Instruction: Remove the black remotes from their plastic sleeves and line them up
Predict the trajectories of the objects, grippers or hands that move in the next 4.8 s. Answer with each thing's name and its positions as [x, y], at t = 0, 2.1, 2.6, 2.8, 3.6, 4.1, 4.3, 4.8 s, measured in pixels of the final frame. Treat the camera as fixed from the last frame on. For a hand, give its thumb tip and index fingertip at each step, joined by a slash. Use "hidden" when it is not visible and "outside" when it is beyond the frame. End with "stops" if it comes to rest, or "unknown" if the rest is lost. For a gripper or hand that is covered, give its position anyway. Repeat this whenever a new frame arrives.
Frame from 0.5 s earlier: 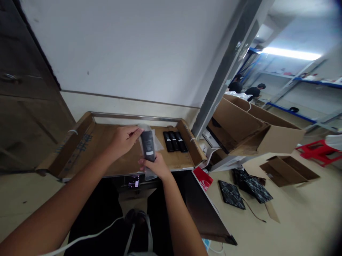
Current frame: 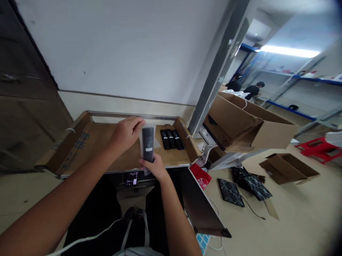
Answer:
black remote: [148, 145] [155, 130] [158, 137] stops
translucent plastic sleeve: [148, 149] [128, 155] [125, 154] [124, 153] [119, 152] [123, 151] stops
left hand: [144, 123]/[144, 125] [114, 136]/[108, 144] unknown
right hand: [138, 161]/[143, 159] [152, 134]/[155, 135] [156, 140]/[157, 138] [156, 140]/[158, 138] [129, 154]/[134, 161] [140, 151]/[144, 159] [142, 150]/[146, 158] [142, 152]/[144, 161]

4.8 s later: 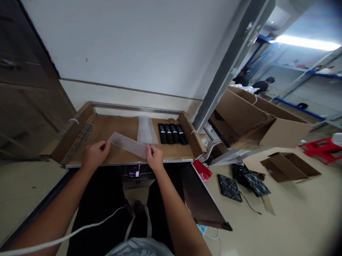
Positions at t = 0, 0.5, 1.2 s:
left hand: [110, 143]/[106, 150] [111, 143]/[106, 151] [112, 146]/[112, 142]

